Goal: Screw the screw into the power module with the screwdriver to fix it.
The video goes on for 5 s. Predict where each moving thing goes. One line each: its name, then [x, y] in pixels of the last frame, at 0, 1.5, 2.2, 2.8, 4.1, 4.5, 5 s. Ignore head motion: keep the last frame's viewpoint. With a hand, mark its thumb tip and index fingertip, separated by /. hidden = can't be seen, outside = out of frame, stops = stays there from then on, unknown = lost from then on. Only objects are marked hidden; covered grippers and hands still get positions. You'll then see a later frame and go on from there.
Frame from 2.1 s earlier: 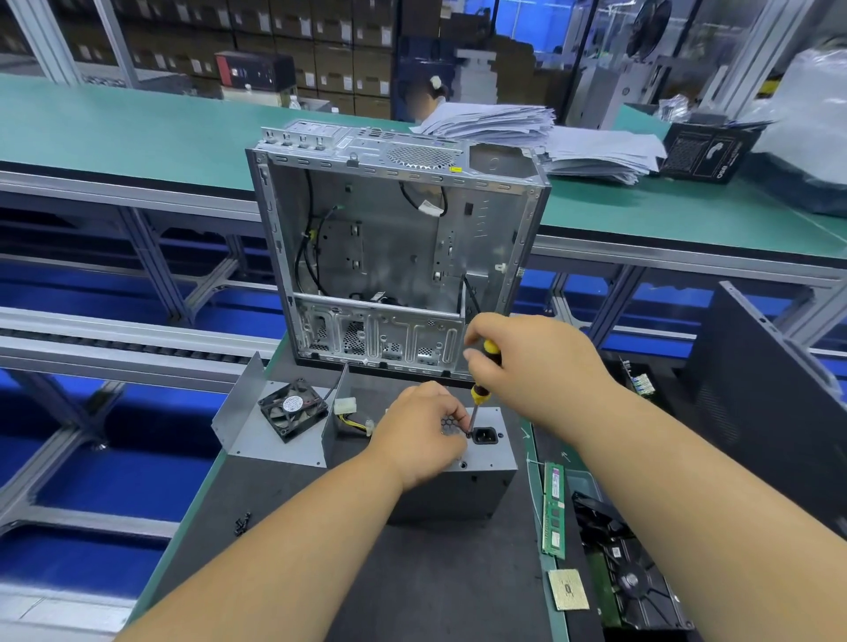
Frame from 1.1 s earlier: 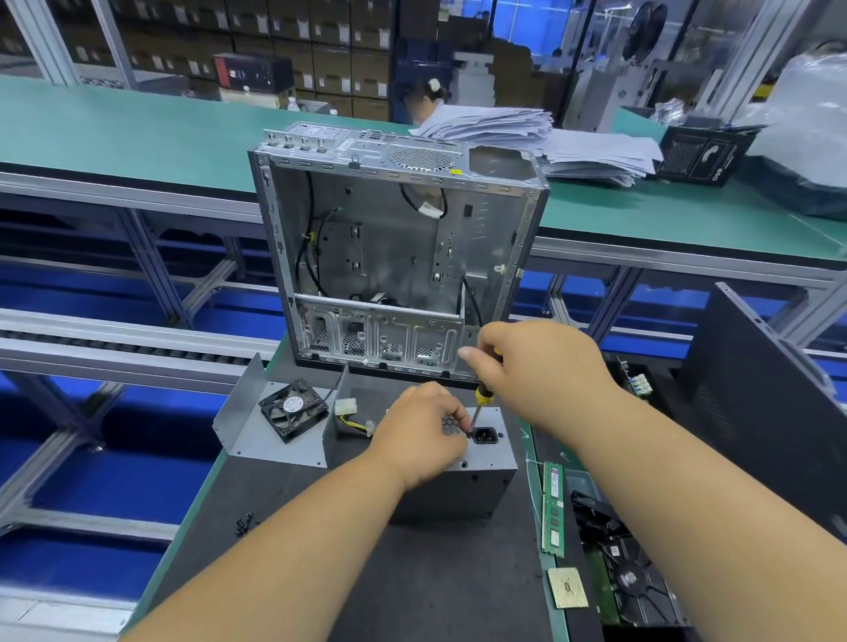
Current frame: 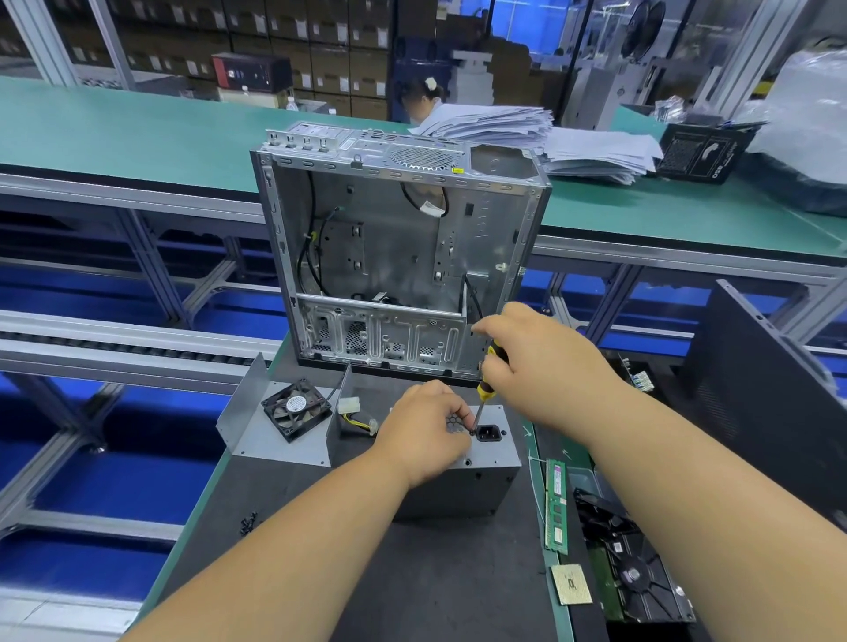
yellow and black screwdriver: [486, 387] [487, 385] [488, 385] [487, 385] [551, 391] [570, 426] [536, 454]
gray metal power module: [459, 462] [459, 462] [459, 462] [459, 462] [458, 477] [456, 466] [449, 485]
small dark socket screw: [472, 432] [477, 433] [475, 433] [475, 434] [479, 468] hidden hidden
left hand: [460, 433]/[472, 428] [460, 436]/[473, 430] [460, 436]/[473, 430] [459, 434]/[473, 429] [468, 460]/[466, 443] [456, 482]/[462, 473] [450, 527]/[457, 516]
right hand: [484, 345]/[468, 319] [489, 345]/[466, 314] [479, 344]/[491, 349] [480, 350]/[502, 350] [563, 428]/[543, 401] [573, 465]/[560, 442] [530, 471]/[525, 470]

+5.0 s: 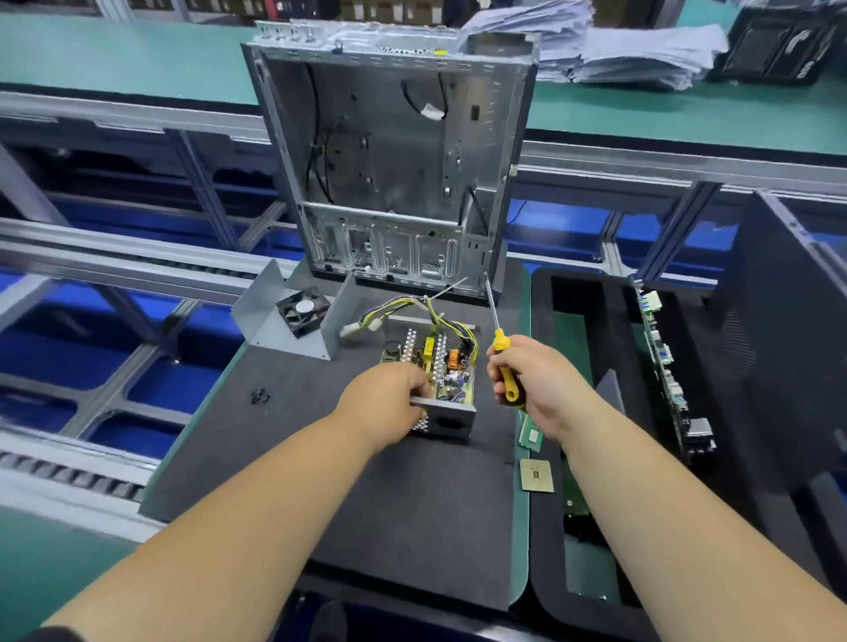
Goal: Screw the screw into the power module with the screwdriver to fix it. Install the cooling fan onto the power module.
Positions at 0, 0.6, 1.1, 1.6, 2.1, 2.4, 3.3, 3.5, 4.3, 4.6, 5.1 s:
yellow and black screwdriver: [502, 345] [412, 288] [396, 282] [411, 275] [466, 255] [489, 275] [457, 309] [454, 333] [443, 368] [440, 370] [442, 348]
small black cooling fan: [303, 310] [309, 308] [320, 314] [309, 295] [347, 250] [402, 288] [412, 347] [410, 364] [408, 385] [406, 395] [396, 392]
left hand: [420, 409]/[426, 399] [310, 315]/[310, 297] [320, 327]/[298, 288] [311, 297]/[284, 273] [342, 277]/[329, 209] [392, 321]/[392, 244] [398, 374]/[414, 291] [382, 337]/[392, 327] [384, 378]/[388, 371] [381, 383]/[379, 385] [348, 354]/[360, 355]
right hand: [495, 361]/[488, 359] [404, 304]/[394, 302] [383, 288]/[378, 292] [385, 288]/[380, 292] [428, 260]/[444, 247] [460, 287]/[458, 280] [433, 322]/[438, 318] [430, 349]/[433, 343] [423, 391]/[431, 379] [424, 383]/[443, 389] [429, 361]/[441, 365]

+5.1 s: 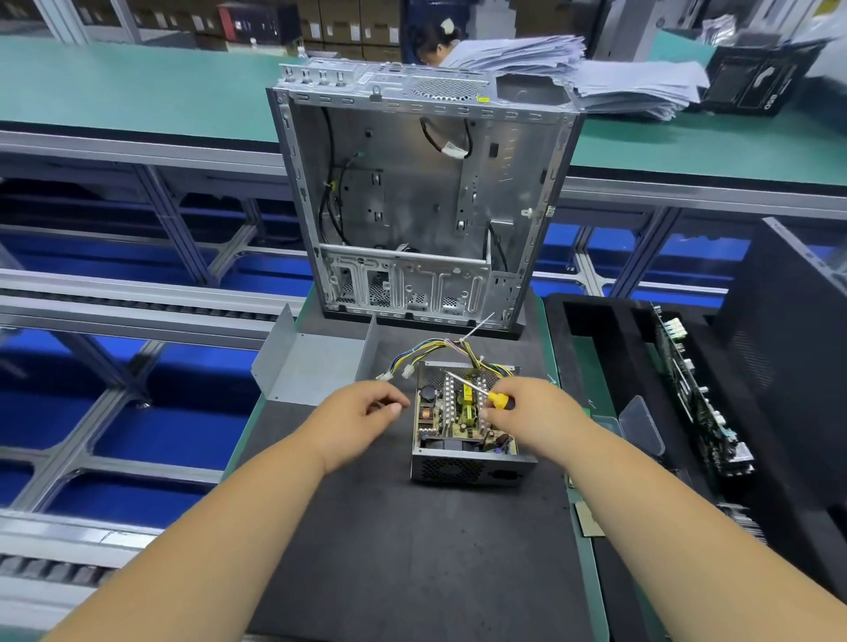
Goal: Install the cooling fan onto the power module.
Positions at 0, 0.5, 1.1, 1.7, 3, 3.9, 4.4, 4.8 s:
yellow and black screwdriver: [494, 396] [419, 374] [480, 362] [481, 382] [450, 341] [459, 306] [464, 286] [361, 314]
gray metal power module: [467, 426] [467, 426] [471, 433] [471, 434] [478, 404] [474, 390] stops
small black cooling fan: [450, 447] [450, 447] [450, 446] [454, 453] [455, 397] [458, 370] stops
small dark socket screw: hidden hidden hidden hidden [499, 394] [495, 369] stops
left hand: [394, 410]/[408, 410] [295, 398]/[304, 394] [436, 454]/[432, 428] [448, 455]/[448, 427] [440, 367]/[436, 379] [441, 345]/[448, 354] [375, 308]/[398, 324] [284, 373]/[293, 367]
right hand: [482, 412]/[493, 414] [426, 396]/[417, 388] [465, 371]/[481, 378] [468, 399]/[469, 382] [447, 364]/[455, 384] [441, 335]/[450, 362] [465, 304]/[464, 282] [371, 332]/[363, 312]

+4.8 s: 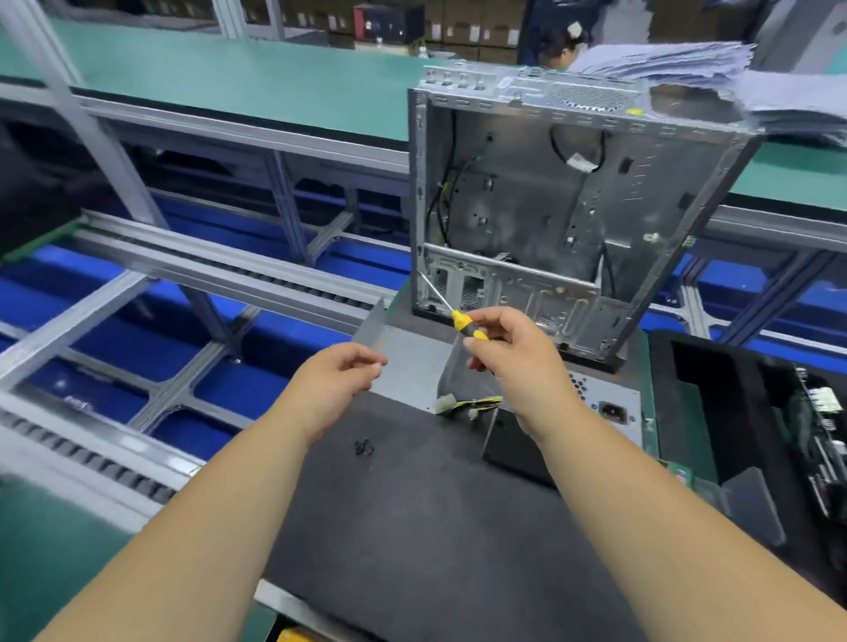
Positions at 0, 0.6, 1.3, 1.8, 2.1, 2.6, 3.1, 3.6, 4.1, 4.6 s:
yellow and black screwdriver: [463, 322] [426, 354] [529, 323] [661, 360] [724, 389] [740, 368] [723, 336] [691, 340] [672, 355] [659, 359]
small black cooling fan: [552, 396] [552, 396] [552, 396] [552, 396] [552, 396] [552, 396] [552, 396] [547, 423] stops
small black fan screw: hidden hidden hidden [537, 359] [592, 384] [618, 377] [630, 353] [610, 361] [601, 376] [598, 384]
left hand: [377, 365]/[387, 361] [380, 441]/[375, 437] [413, 363]/[413, 359] [527, 369]/[538, 363] [565, 380]/[577, 381] [592, 372]/[608, 376] [586, 341]/[580, 350] [583, 406]/[587, 402] [596, 422]/[586, 407] [601, 421]/[595, 413]
right hand: [469, 342]/[466, 321] [437, 365]/[433, 349] [539, 321]/[551, 318] [689, 342]/[692, 353] [753, 374]/[749, 380] [774, 344]/[772, 360] [749, 315]/[752, 327] [710, 320]/[717, 324] [678, 336]/[689, 336] [652, 345]/[676, 347]

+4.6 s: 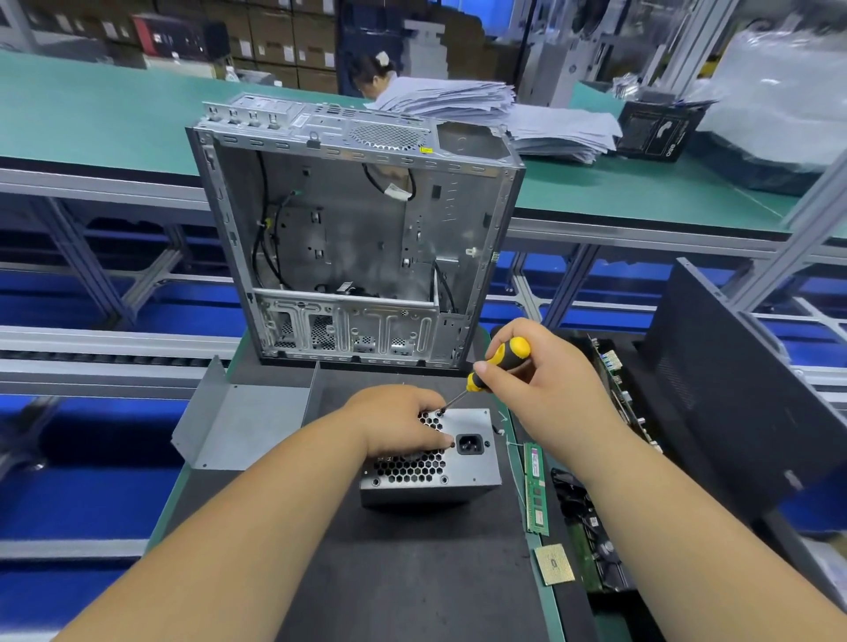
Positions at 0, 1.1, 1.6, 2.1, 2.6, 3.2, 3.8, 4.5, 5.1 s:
yellow and black screwdriver: [484, 376] [462, 372] [457, 372] [458, 378] [467, 388] [460, 388] [457, 381] [466, 388] [455, 392]
small black fan screw: [441, 412] [436, 414] [435, 421] [437, 427] [438, 424] [438, 427] stops
left hand: [457, 437]/[450, 432] [452, 431]/[441, 416] [453, 435]/[441, 409] [453, 440]/[437, 416] [453, 438]/[441, 410] [453, 440]/[439, 415] [451, 438]/[440, 407] [452, 438]/[443, 410] [453, 443]/[438, 420]
right hand: [477, 363]/[495, 362] [447, 366]/[463, 354] [451, 356]/[457, 346] [450, 356]/[462, 344] [450, 331]/[500, 356] [439, 325]/[494, 361] [466, 363]/[461, 353] [461, 355]/[487, 353] [440, 364]/[481, 362]

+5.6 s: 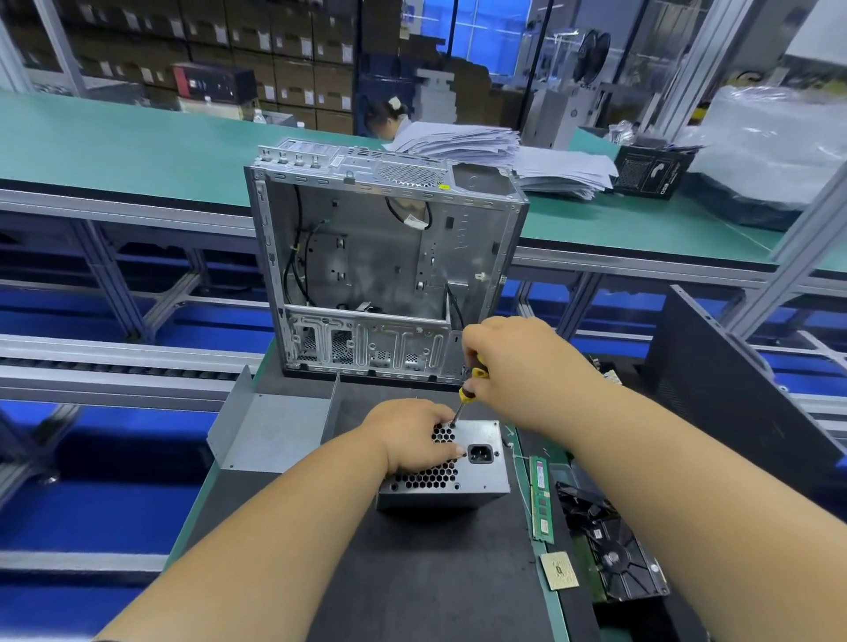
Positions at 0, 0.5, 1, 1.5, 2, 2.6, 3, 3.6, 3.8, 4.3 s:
yellow and black screwdriver: [470, 388] [471, 393] [471, 391] [469, 389] [473, 387] [466, 385] [467, 381] [494, 354] [465, 366] [310, 466]
small black cooling fan: [429, 469] [428, 469] [429, 469] [429, 470] [429, 469] [429, 469] [428, 461] [427, 430] stops
left hand: [463, 444]/[452, 419] [462, 444]/[448, 428] [462, 447]/[445, 433] [463, 445]/[449, 425] [462, 443]/[449, 426] [463, 443]/[450, 421] [461, 439]/[451, 419] [456, 416]/[446, 389] [396, 413]/[397, 397] [190, 579]/[198, 559]
right hand: [462, 371]/[473, 360] [456, 365]/[498, 371] [451, 366]/[479, 366] [459, 361]/[477, 360] [467, 375]/[483, 367] [460, 363]/[477, 360] [461, 357]/[480, 354] [522, 352]/[515, 353] [491, 363]/[485, 368] [350, 458]/[343, 465]

